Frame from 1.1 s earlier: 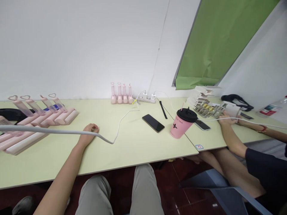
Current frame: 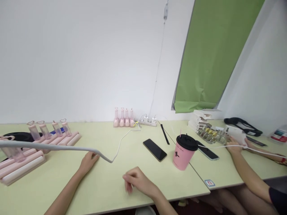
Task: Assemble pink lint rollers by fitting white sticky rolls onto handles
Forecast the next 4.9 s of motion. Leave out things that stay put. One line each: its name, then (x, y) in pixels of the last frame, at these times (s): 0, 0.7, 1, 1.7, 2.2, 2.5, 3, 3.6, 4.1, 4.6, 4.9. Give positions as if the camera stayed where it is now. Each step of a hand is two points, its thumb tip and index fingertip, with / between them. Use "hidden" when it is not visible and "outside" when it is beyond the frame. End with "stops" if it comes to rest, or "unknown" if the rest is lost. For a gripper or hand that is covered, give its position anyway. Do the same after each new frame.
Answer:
translucent pink roller cover: (116, 124) (118, 124) (118, 124) (110, 146) (95, 146) (69, 139) (50, 161) stops
translucent pink roller handle: (116, 113) (116, 113) (116, 115) (118, 150) (120, 148) (123, 145) (123, 147) (124, 147) (128, 141) (122, 150) (122, 151)
pink roller bracket: (116, 121) (116, 121) (117, 121) (113, 147) (110, 147) (113, 144) (111, 146) (114, 139) (96, 135) (112, 137) (111, 138)
white sticky roll: hidden hidden hidden (109, 146) (105, 147) (108, 143) (106, 143) (109, 139) (90, 133) (106, 137) (106, 137)
left hand: (98, 156)/(97, 155) (118, 123)/(112, 119) (117, 123)/(114, 123) (108, 151)/(108, 142) (96, 139)/(94, 137) (71, 142)/(65, 141) (111, 143)/(111, 133) (115, 139)/(108, 136) (99, 129)/(88, 131) (114, 137)/(110, 130) (121, 145)/(120, 134)
right hand: (165, 149)/(163, 156) (121, 151)/(124, 156) (121, 154)/(122, 158) (120, 156)/(120, 152) (124, 151)/(121, 146) (125, 149)/(123, 145) (124, 150)/(122, 145) (127, 146)/(128, 148) (131, 145)/(132, 147) (131, 149)/(126, 147) (128, 149)/(125, 149)

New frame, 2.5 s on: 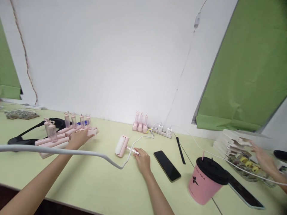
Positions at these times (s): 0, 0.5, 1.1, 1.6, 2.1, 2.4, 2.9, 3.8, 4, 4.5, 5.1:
translucent pink roller cover: (90, 133) (73, 149) stops
translucent pink roller handle: (133, 150) (133, 152) (135, 153) (139, 147) (132, 155) (131, 156) (136, 158) (143, 152) (142, 148) (144, 151) (144, 148)
pink roller bracket: (124, 147) (122, 148) (126, 142) (111, 135) (124, 139) (123, 141) (121, 143) (121, 143) (126, 142) (124, 151) (132, 158)
white sticky roll: (120, 145) (119, 144) (121, 141) (106, 131) (119, 138) (119, 139) (119, 139) (119, 139) (120, 139) (123, 148) (135, 155)
left hand: (91, 135)/(86, 133) (123, 145)/(124, 135) (127, 143)/(121, 137) (114, 129)/(105, 129) (126, 139)/(123, 132) (131, 150)/(133, 138) (130, 159)/(130, 160) (139, 152)/(143, 144) (127, 144)/(126, 135) (127, 152)/(124, 145) (136, 147)/(136, 149)
right hand: (135, 155)/(134, 150) (133, 156)/(133, 150) (137, 153)/(137, 154) (141, 153)/(142, 156) (140, 156)/(136, 154) (138, 157)/(135, 155) (139, 159)/(140, 161) (148, 151)/(152, 145) (147, 149)/(150, 145) (138, 149)/(136, 150) (155, 154)/(154, 152)

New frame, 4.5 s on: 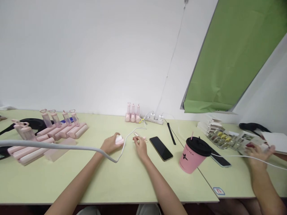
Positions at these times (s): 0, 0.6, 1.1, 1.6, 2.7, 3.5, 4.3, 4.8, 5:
pink roller bracket: (120, 142) (128, 146) (136, 138) (133, 143) (136, 148) (140, 146) (110, 129) stops
white sticky roll: (118, 139) (132, 145) (136, 140) (135, 141) (138, 147) (152, 140) (136, 144) (130, 139) (130, 137)
round pink end cap: hidden hidden hidden hidden hidden (147, 145) (131, 140) (123, 137) (123, 136)
round pink end cap: hidden hidden hidden hidden hidden (156, 135) (145, 139) (138, 140) (138, 138)
left hand: (123, 142)/(119, 136) (132, 136)/(132, 138) (134, 138)/(134, 139) (135, 139)/(137, 140) (137, 151)/(130, 149) (130, 146)/(125, 146) (134, 147)/(134, 137) (125, 138)/(124, 133) (125, 137)/(124, 134)
right hand: (134, 138)/(132, 138) (151, 140)/(150, 138) (137, 137)/(138, 138) (138, 138)/(138, 140) (142, 139)/(139, 144) (157, 133)/(149, 136) (140, 139)/(140, 142) (136, 143)/(137, 135) (136, 143)/(137, 135)

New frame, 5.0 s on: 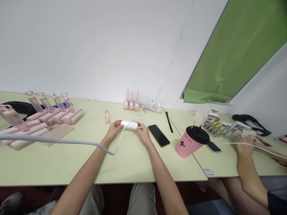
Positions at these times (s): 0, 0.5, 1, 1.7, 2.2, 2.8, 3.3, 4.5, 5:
white sticky roll: (129, 125) (128, 127) (126, 132) (126, 129) (129, 131) (131, 129) (130, 130) (141, 124) (137, 125)
round pink end cap: (122, 124) (119, 127) (116, 130) (108, 126) (110, 127) (110, 127) (110, 127) (109, 128) (131, 126)
round pink end cap: (138, 126) (137, 128) (136, 133) (139, 134) (139, 134) (135, 126) (133, 125) (148, 123) (144, 125)
left hand: (124, 125)/(123, 121) (123, 128)/(120, 125) (120, 131)/(117, 128) (111, 126)/(110, 124) (129, 134)/(128, 122) (133, 132)/(131, 124) (132, 132)/(132, 123) (111, 128)/(107, 126) (132, 129)/(130, 123)
right hand: (135, 130)/(136, 122) (135, 131)/(136, 125) (132, 138)/(136, 131) (138, 132)/(139, 128) (138, 138)/(140, 133) (133, 130)/(134, 123) (136, 127)/(134, 123) (146, 123)/(148, 124) (143, 124)/(145, 125)

